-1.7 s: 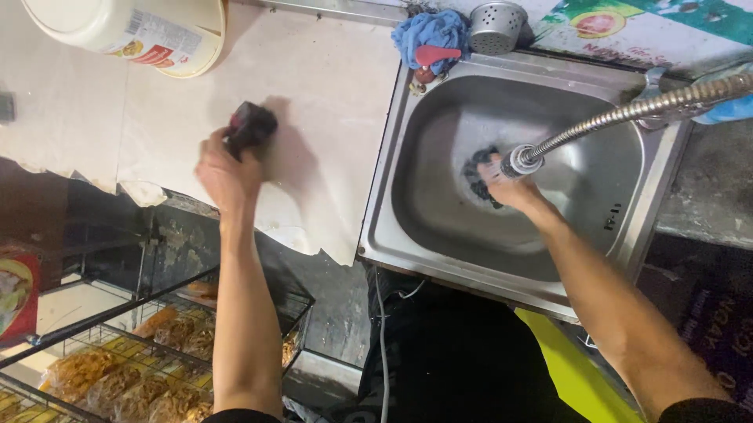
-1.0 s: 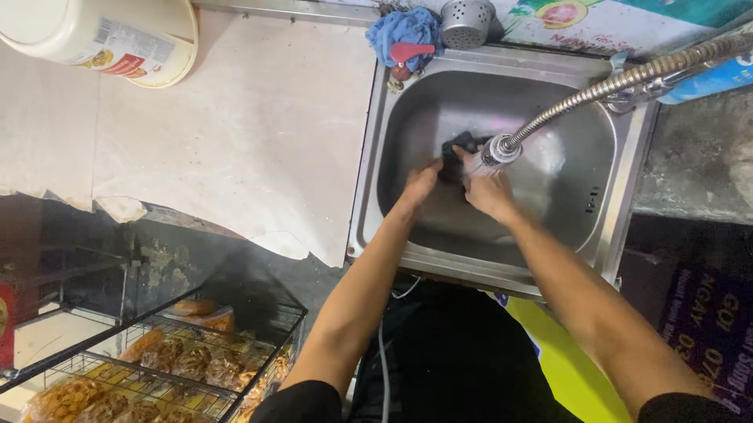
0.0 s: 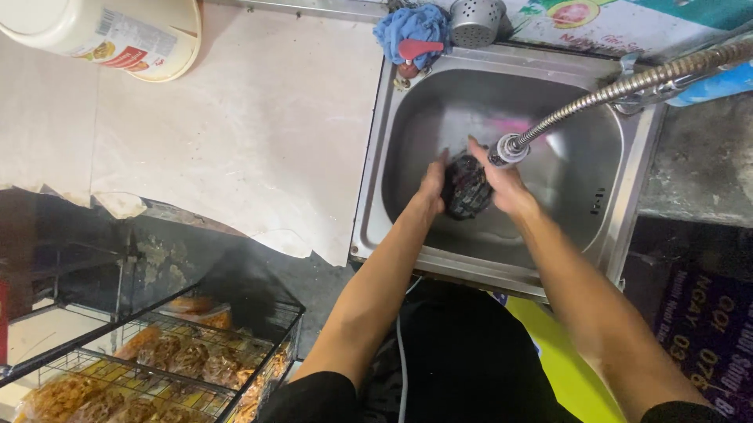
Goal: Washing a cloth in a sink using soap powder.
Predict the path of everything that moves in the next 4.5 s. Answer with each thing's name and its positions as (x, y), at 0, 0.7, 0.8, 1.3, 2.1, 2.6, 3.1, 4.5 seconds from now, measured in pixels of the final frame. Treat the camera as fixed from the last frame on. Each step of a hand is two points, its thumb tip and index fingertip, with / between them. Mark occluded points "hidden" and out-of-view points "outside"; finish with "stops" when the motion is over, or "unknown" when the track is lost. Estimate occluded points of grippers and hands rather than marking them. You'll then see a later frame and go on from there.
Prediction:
dark patterned sock with pink stripe: (467, 188) (470, 213) (478, 214) (490, 179) (438, 169) (493, 201) (487, 151) (474, 161)
dark grey-black sock: (454, 148) (442, 150) (444, 150) (454, 162) (447, 136) (483, 178) hidden hidden
left hand: (446, 153)/(458, 158) (436, 166)/(423, 161) (446, 169)/(429, 160) (455, 140)/(454, 141) (421, 147)/(420, 144) (478, 149)/(504, 155) (479, 121)/(483, 123) (461, 133)/(460, 146)
right hand: (471, 147)/(473, 144) (464, 194)/(466, 191) (466, 180)/(469, 181) (515, 143)/(511, 142) (450, 165)/(439, 143) (511, 151)/(492, 153) (506, 169)/(515, 143) (490, 138)/(489, 138)

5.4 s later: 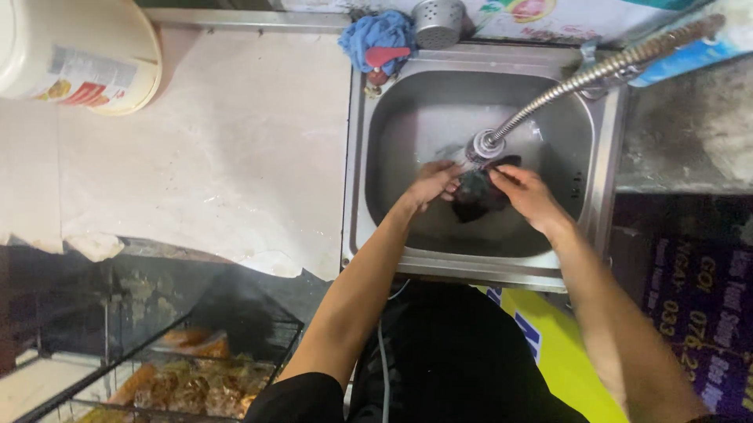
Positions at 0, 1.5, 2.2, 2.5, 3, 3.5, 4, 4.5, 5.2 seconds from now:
dark patterned sock with pink stripe: (480, 192) (474, 186) (422, 157) (435, 121) (432, 129) (443, 207) (436, 158) (428, 137) (419, 172)
left hand: (462, 165)/(465, 168) (456, 123)/(447, 133) (405, 207)/(409, 201) (418, 135)/(417, 129) (415, 172)/(418, 143) (424, 221)/(426, 217) (420, 132)/(413, 122) (421, 109)/(424, 102) (420, 223)/(429, 207)
right hand: (490, 177)/(483, 176) (522, 193)/(533, 186) (449, 204)/(427, 186) (453, 150)/(452, 133) (446, 156)/(449, 141) (467, 216)/(461, 213) (438, 137)/(440, 117) (436, 120)/(437, 108) (470, 210)/(457, 195)

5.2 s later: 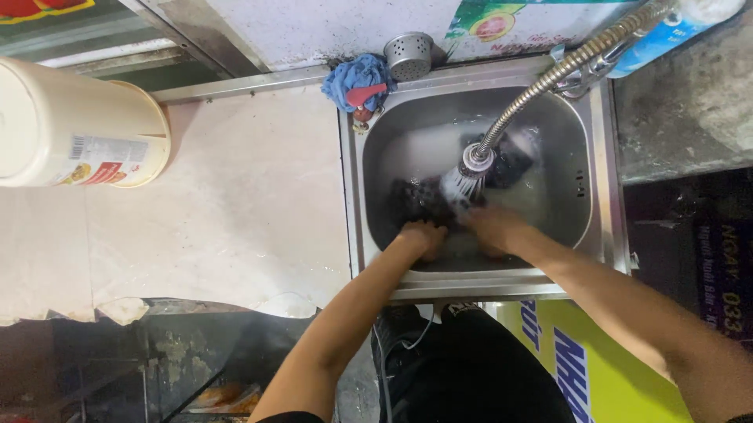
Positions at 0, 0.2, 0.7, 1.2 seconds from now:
dark patterned sock with pink stripe: (424, 202) (433, 221) (430, 210) (471, 184)
left hand: (433, 252)/(440, 235) (437, 246)/(439, 238) (449, 242)/(434, 168) (453, 186)/(466, 127)
right hand: (481, 232)/(465, 219) (472, 245)/(475, 243) (428, 194)/(442, 175) (489, 218)/(525, 183)

